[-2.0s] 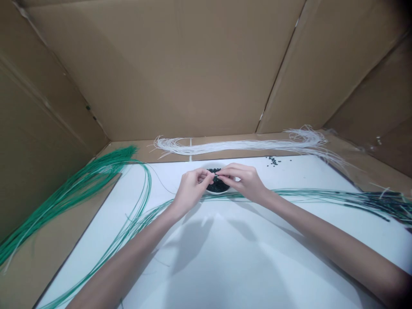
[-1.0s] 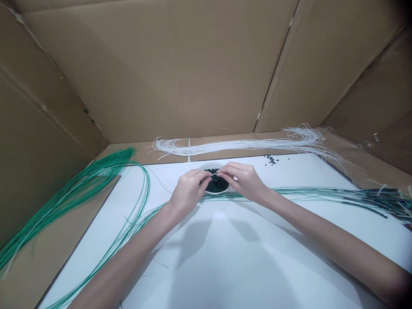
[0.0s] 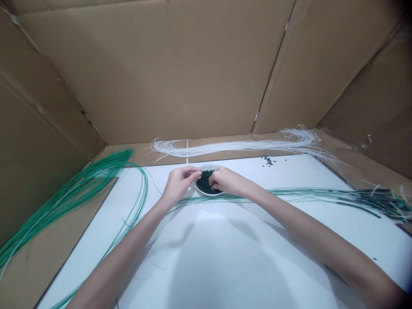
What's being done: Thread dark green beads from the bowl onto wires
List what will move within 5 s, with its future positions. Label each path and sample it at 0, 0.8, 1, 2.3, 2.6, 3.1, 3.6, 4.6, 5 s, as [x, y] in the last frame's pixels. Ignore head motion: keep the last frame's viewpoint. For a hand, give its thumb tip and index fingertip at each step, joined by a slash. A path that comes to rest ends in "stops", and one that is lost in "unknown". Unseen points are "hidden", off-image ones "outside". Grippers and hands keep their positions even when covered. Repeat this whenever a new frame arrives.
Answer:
thin green wire: [202, 173] [206, 174] [207, 174] [208, 178] [210, 179] [209, 178] [209, 178] [211, 176] [212, 176]
left hand: [201, 174]/[202, 173] [204, 177]/[204, 177] [204, 177]/[205, 178] [205, 181]/[206, 183] [207, 184]/[206, 186] [206, 181]/[207, 183] [206, 179]/[206, 182] [209, 178]/[210, 179] [209, 177]/[210, 178]
right hand: [213, 187]/[211, 190] [215, 177]/[212, 176] [215, 178]/[212, 175] [214, 180]/[210, 180] [214, 181]/[210, 181] [215, 178]/[212, 177] [215, 180]/[212, 182] [216, 178]/[212, 183] [217, 176]/[214, 182]

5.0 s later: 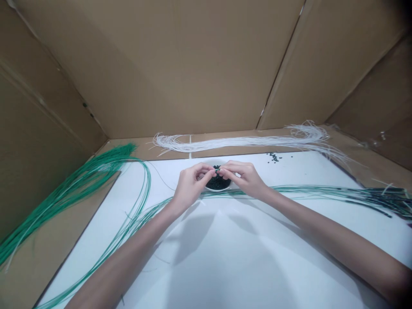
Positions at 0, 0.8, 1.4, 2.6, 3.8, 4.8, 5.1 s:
left hand: [214, 172]/[214, 173] [214, 173]/[215, 175] [213, 177]/[216, 178] [216, 175]/[217, 177] [215, 175]/[218, 176] [219, 178]/[219, 169] [204, 173]/[213, 161]
right hand: [223, 171]/[218, 177] [223, 172]/[219, 176] [222, 175]/[219, 180] [226, 176]/[219, 176] [224, 174]/[216, 172] [224, 175]/[219, 176] [227, 168]/[224, 171]

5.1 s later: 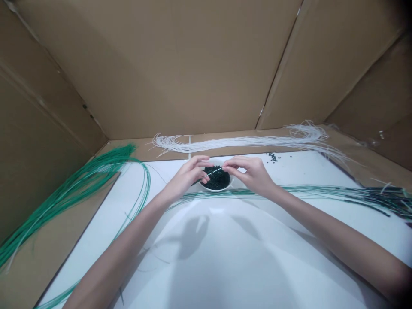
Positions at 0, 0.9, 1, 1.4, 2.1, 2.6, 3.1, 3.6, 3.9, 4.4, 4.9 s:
left hand: [203, 173]/[211, 161] [211, 172]/[211, 175] [210, 170]/[210, 175] [208, 170]/[209, 172] [209, 171]/[207, 172] [211, 173]/[212, 175] [216, 178]/[216, 170] [214, 174]/[214, 174] [210, 169]/[209, 171] [211, 170]/[212, 172] [211, 170]/[212, 172]
right hand: [226, 168]/[223, 171] [226, 167]/[224, 170] [225, 169]/[223, 171] [225, 168]/[222, 170] [225, 168]/[221, 167] [226, 169]/[221, 171] [223, 173]/[220, 176] [223, 172]/[218, 172] [225, 169]/[219, 163] [228, 170]/[225, 164] [228, 170]/[225, 166]

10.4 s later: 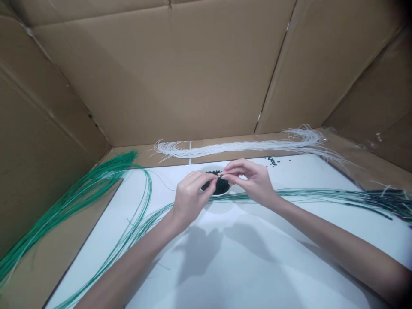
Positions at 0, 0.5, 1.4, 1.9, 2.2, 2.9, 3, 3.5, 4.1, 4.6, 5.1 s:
thin green wire: [219, 177] [219, 177] [218, 179] [218, 177] [214, 175] [216, 181] [217, 180] [206, 178] [205, 178] [208, 179] [209, 179]
left hand: [215, 183]/[219, 182] [215, 182]/[217, 181] [214, 182]/[216, 182] [214, 181]/[217, 178] [205, 179]/[210, 163] [216, 185]/[220, 178] [215, 183]/[218, 182] [206, 179]/[206, 180] [202, 182]/[205, 180] [203, 183]/[206, 181] [205, 184]/[207, 182]
right hand: [225, 177]/[226, 172] [226, 178]/[222, 177] [225, 180]/[222, 178] [223, 179]/[220, 180] [225, 176]/[224, 178] [221, 182]/[221, 184] [220, 183]/[220, 181] [218, 188]/[216, 190] [213, 179]/[208, 178] [217, 180]/[214, 176] [217, 181]/[213, 178]

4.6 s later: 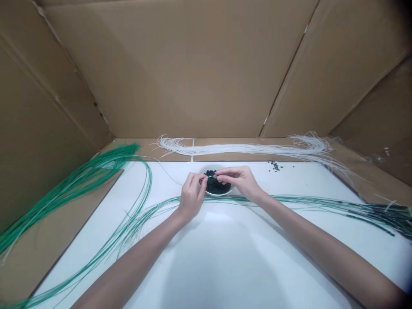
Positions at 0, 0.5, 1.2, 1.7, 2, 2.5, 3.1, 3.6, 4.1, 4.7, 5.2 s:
right hand: [218, 179]/[215, 174] [218, 180]/[215, 176] [217, 181]/[216, 176] [217, 181]/[216, 176] [217, 180]/[217, 176] [217, 180]/[216, 176] [217, 181]/[215, 179] [217, 182]/[214, 180] [216, 182]/[213, 181] [217, 180]/[214, 179] [216, 181]/[213, 183]

